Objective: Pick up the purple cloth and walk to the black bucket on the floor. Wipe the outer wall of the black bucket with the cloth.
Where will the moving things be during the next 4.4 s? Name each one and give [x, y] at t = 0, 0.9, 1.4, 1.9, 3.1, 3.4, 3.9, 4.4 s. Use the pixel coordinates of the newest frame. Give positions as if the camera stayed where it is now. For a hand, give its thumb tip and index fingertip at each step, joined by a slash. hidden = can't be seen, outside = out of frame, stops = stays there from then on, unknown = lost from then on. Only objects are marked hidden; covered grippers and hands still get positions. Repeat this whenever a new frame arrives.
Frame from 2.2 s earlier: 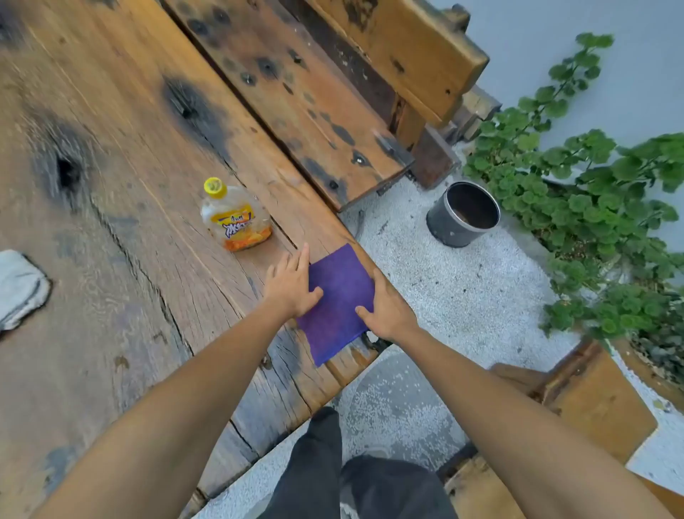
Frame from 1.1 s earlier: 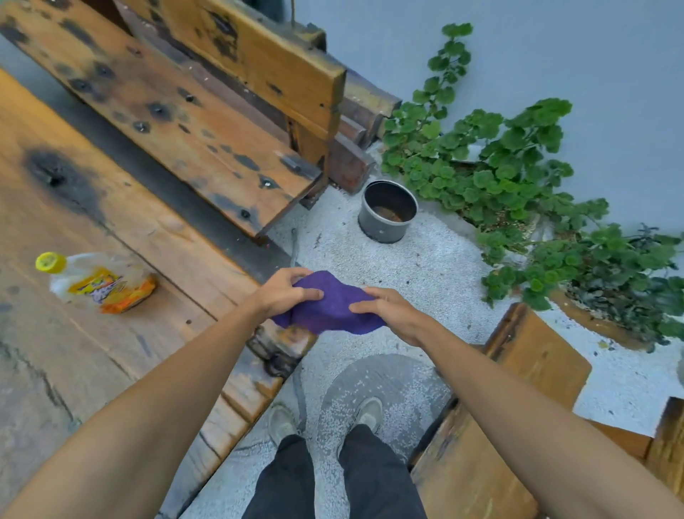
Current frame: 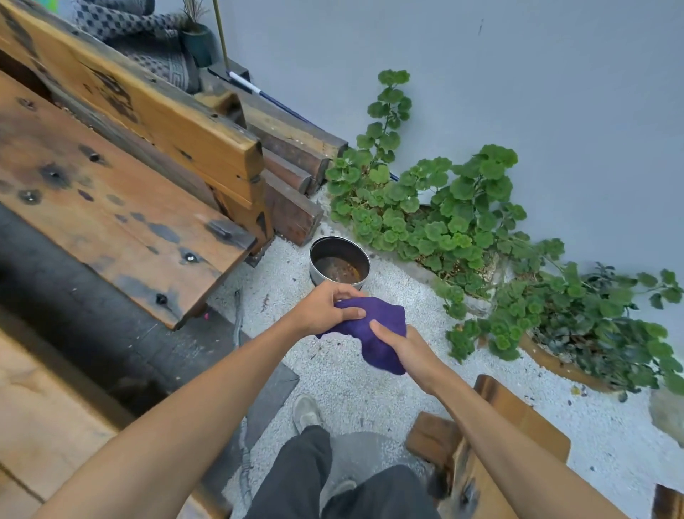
purple cloth: [374, 330] [381, 299] [390, 282] [375, 266] [344, 265] [353, 272] [377, 281] [335, 275]
black bucket with silver rim: [339, 265] [338, 264] [334, 261] [337, 272] [336, 293] [336, 293] [339, 296] [332, 301]
left hand: [362, 313]/[367, 305] [361, 281]/[358, 274] [358, 283]/[355, 280] [341, 255]/[337, 261] [329, 258]/[332, 274] [336, 267]/[330, 286] [338, 274]/[331, 293] [328, 266]/[330, 274]
right hand: [372, 320]/[364, 324] [391, 290]/[382, 289] [395, 274]/[392, 272] [376, 260]/[371, 261] [345, 267]/[342, 259] [357, 272]/[356, 281] [383, 271]/[374, 276] [339, 269]/[337, 276]

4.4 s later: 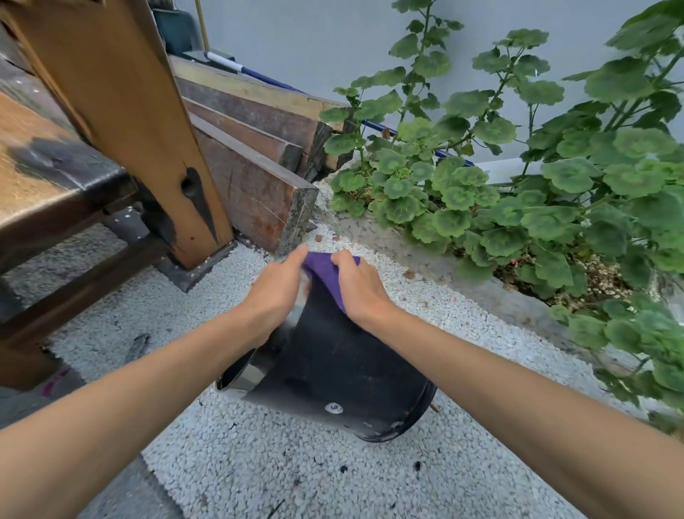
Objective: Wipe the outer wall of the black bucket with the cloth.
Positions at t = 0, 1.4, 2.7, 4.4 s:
purple cloth: [326, 274] [426, 346] [401, 309] [372, 291]
black bucket with silver rim: [329, 358] [362, 333] [328, 340] [322, 344]
left hand: [307, 244]/[312, 272] [335, 345]/[344, 332] [312, 262]/[301, 276] [330, 249]/[346, 294]
right hand: [335, 254]/[333, 280] [416, 309]/[411, 322] [359, 291]/[362, 286] [332, 273]/[334, 257]

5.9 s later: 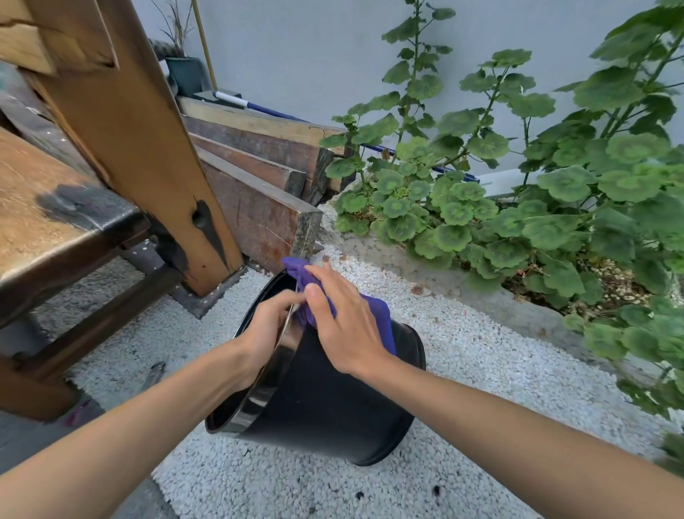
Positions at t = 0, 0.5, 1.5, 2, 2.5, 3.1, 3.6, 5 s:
purple cloth: [369, 310] [379, 318] [438, 387] [455, 389] [378, 265] [379, 332] [362, 316] [354, 315]
black bucket with silver rim: [318, 372] [323, 374] [333, 386] [331, 394] [337, 347] [336, 378] [342, 376] [343, 372]
left hand: [313, 301]/[331, 323] [327, 276]/[334, 342] [333, 350]/[340, 355] [335, 322]/[325, 326] [310, 331]/[313, 328] [294, 311]/[317, 326] [314, 305]/[316, 323] [314, 343]/[330, 345]
right hand: [311, 287]/[304, 269] [320, 287]/[316, 266] [400, 323]/[399, 345] [419, 339]/[426, 353] [388, 228]/[376, 237] [297, 295]/[284, 301] [362, 311]/[372, 336] [306, 311]/[320, 284]

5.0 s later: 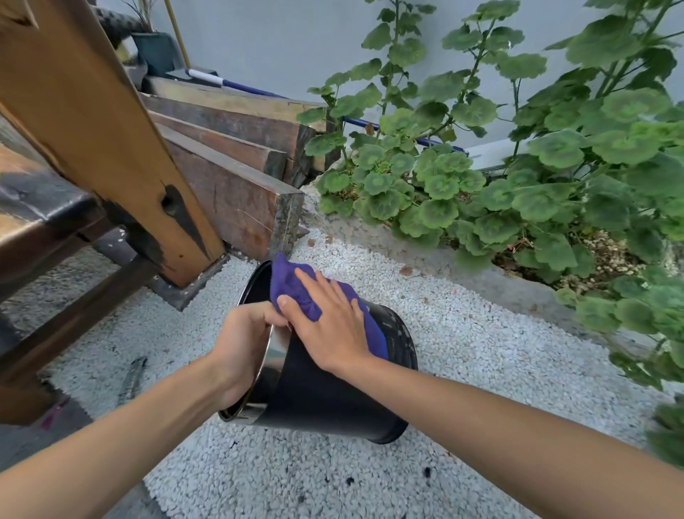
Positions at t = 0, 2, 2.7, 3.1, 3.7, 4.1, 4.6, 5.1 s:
purple cloth: [333, 300] [333, 296] [396, 342] [387, 310] [298, 256] [347, 276] [407, 336] [397, 339]
black bucket with silver rim: [318, 362] [315, 369] [305, 374] [297, 387] [314, 344] [322, 342] [329, 348] [308, 360]
left hand: [285, 332]/[305, 334] [311, 304]/[326, 304] [309, 328]/[302, 338] [280, 307]/[294, 324] [309, 327]/[329, 313] [311, 328]/[330, 317] [305, 335]/[304, 361] [291, 293]/[290, 304]
right hand: [280, 299]/[296, 269] [312, 288]/[311, 259] [384, 290]/[378, 298] [380, 259]/[367, 268] [290, 245]/[283, 248] [350, 262]/[358, 296] [387, 281]/[384, 308] [378, 268]/[385, 304]

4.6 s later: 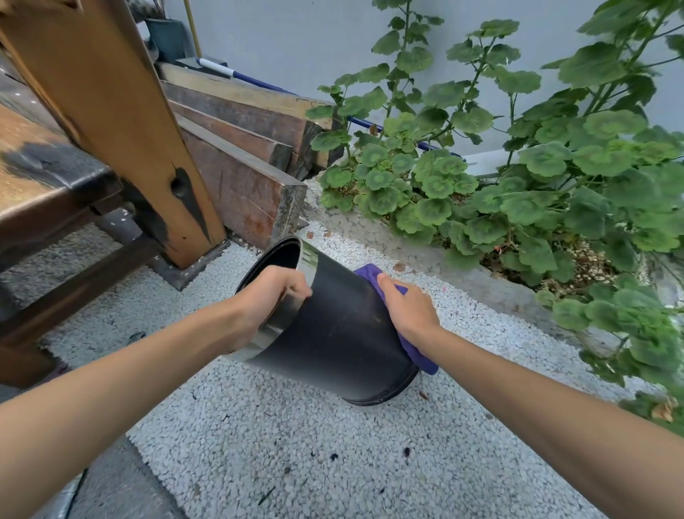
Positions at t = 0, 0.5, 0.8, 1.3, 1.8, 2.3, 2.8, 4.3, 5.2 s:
purple cloth: [398, 321] [388, 321] [309, 211] [352, 289] [419, 345] [370, 274] [391, 280] [409, 276] [390, 303]
black bucket with silver rim: [326, 323] [306, 334] [326, 302] [326, 333] [316, 331] [308, 309] [323, 308] [326, 318] [309, 342]
left hand: [304, 311]/[303, 332] [295, 272]/[292, 283] [304, 279]/[316, 274] [295, 318]/[309, 311] [279, 313]/[282, 308] [271, 288]/[277, 274] [289, 286]/[294, 270] [322, 267]/[296, 274] [293, 285]/[286, 285]
right hand: [383, 269]/[378, 295] [375, 256]/[380, 288] [319, 205]/[331, 241] [343, 272]/[348, 303] [404, 306]/[408, 323] [364, 268]/[376, 291] [379, 272]/[388, 290] [404, 268]/[413, 296] [384, 311]/[386, 293]

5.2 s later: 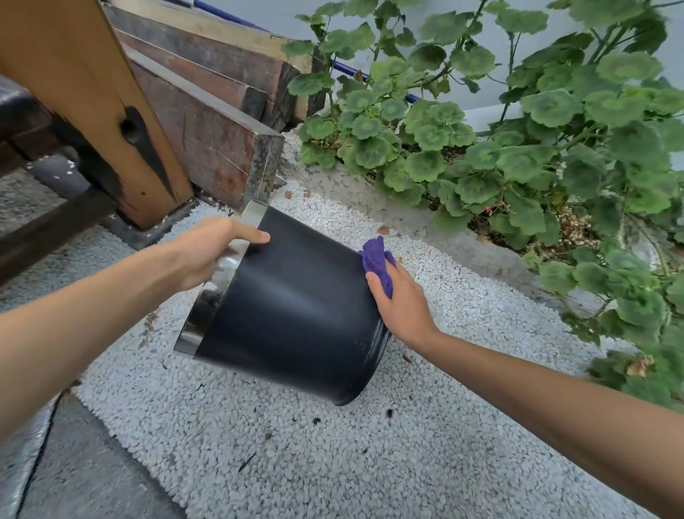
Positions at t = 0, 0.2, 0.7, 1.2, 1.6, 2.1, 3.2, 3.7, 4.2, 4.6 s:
purple cloth: [376, 265] [378, 263] [377, 263] [375, 280] [372, 278] [385, 263] [376, 247] [375, 254] [377, 232] [373, 237]
black bucket with silver rim: [289, 306] [289, 305] [298, 299] [293, 298] [295, 302] [307, 297] [293, 286] [287, 284] [297, 276] [299, 269]
left hand: [270, 244]/[262, 245] [259, 309]/[273, 289] [281, 282]/[266, 278] [269, 259]/[268, 265] [239, 364]/[267, 323] [263, 291]/[264, 292] [257, 218]/[244, 222] [262, 213]/[252, 213] [269, 290]/[267, 270] [278, 270]/[274, 254]
right hand: [370, 274]/[372, 254] [374, 270]/[375, 255] [372, 265]/[368, 279] [369, 291]/[368, 262] [370, 288]/[370, 261] [382, 269]/[386, 288] [369, 242]/[386, 255] [369, 268]/[380, 241] [376, 243]/[376, 227] [368, 256]/[381, 220]

